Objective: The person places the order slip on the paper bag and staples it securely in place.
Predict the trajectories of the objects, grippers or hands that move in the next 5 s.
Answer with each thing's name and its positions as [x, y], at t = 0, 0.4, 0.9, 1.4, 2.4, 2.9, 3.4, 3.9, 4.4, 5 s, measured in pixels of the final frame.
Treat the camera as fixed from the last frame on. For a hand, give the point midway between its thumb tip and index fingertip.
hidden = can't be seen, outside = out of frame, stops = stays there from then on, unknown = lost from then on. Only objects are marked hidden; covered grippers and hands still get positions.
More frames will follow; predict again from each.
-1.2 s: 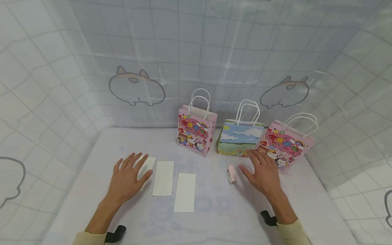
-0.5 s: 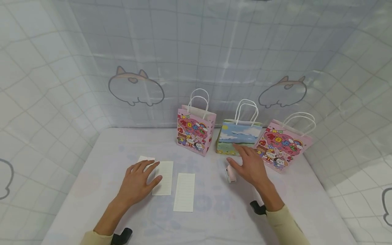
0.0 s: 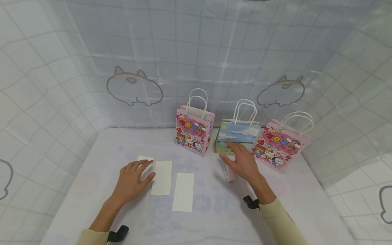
white order slip: [145, 166] [145, 166] [145, 166] [145, 166] [145, 166] [137, 174] [138, 174] [140, 170] stops
left hand: [147, 169] [137, 167] [130, 165] [130, 162] [133, 161] [133, 161] [132, 163] [132, 161] stops
right hand: [218, 150] [211, 146] [207, 142] [206, 137] [204, 131] [202, 132] [201, 132] [201, 133] [203, 134] [208, 136]

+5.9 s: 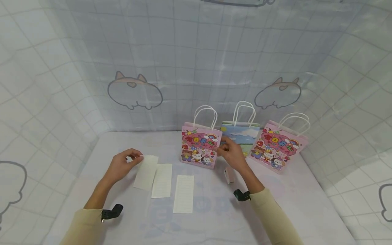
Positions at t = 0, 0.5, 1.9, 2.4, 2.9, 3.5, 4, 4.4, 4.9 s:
pink cartoon paper bag: [201, 146] [202, 149] [209, 156] [210, 158] [210, 159] stops
white order slip: [146, 173] [150, 170] [156, 167] [157, 162] [170, 164] [186, 169] [198, 167] [204, 162] [207, 160]
left hand: [135, 158] [138, 156] [141, 154] [144, 155] [157, 158] [173, 161] [185, 160] [192, 157] [196, 151]
right hand: [211, 145] [213, 148] [220, 155] [221, 156] [221, 157] [221, 159] stops

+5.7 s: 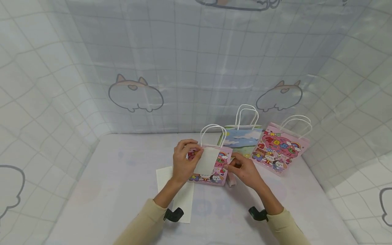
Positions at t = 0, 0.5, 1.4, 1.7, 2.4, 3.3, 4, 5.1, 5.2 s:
right hand: [221, 163] [221, 164] [220, 164] [220, 163] [216, 150] [212, 151] [212, 151] [216, 151] [220, 151]

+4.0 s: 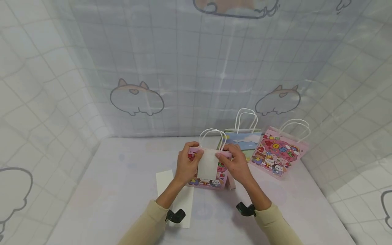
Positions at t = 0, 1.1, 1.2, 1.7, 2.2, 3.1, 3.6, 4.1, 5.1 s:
small pink stapler: [231, 183] [231, 183] [231, 183] [231, 183] [231, 183] [232, 182] [232, 181] [234, 180] [240, 160]
right hand: [212, 154] [216, 154] [219, 154] [229, 167] [227, 188] [225, 188] [226, 188] [230, 185] [234, 164]

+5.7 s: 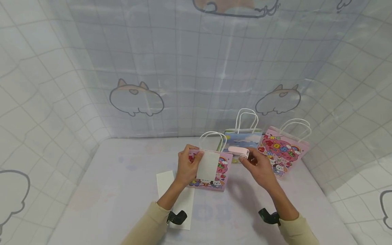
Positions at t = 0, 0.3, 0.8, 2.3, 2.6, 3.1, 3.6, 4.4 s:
small pink stapler: [238, 152] [239, 147] [238, 141] [227, 141] [223, 141] [217, 143] [214, 145] [213, 147]
right hand: [237, 155] [236, 150] [237, 141] [223, 138] [219, 139] [212, 141] [209, 142] [207, 147]

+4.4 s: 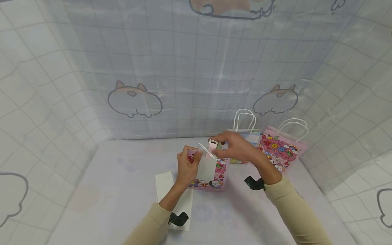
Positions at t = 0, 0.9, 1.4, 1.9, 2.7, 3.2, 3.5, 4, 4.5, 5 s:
left hand: [195, 153] [195, 154] [196, 156] [195, 156] [200, 154] stops
right hand: [206, 148] [204, 148] [203, 149] [204, 149] [204, 149] [204, 148] [205, 153] [205, 157] stops

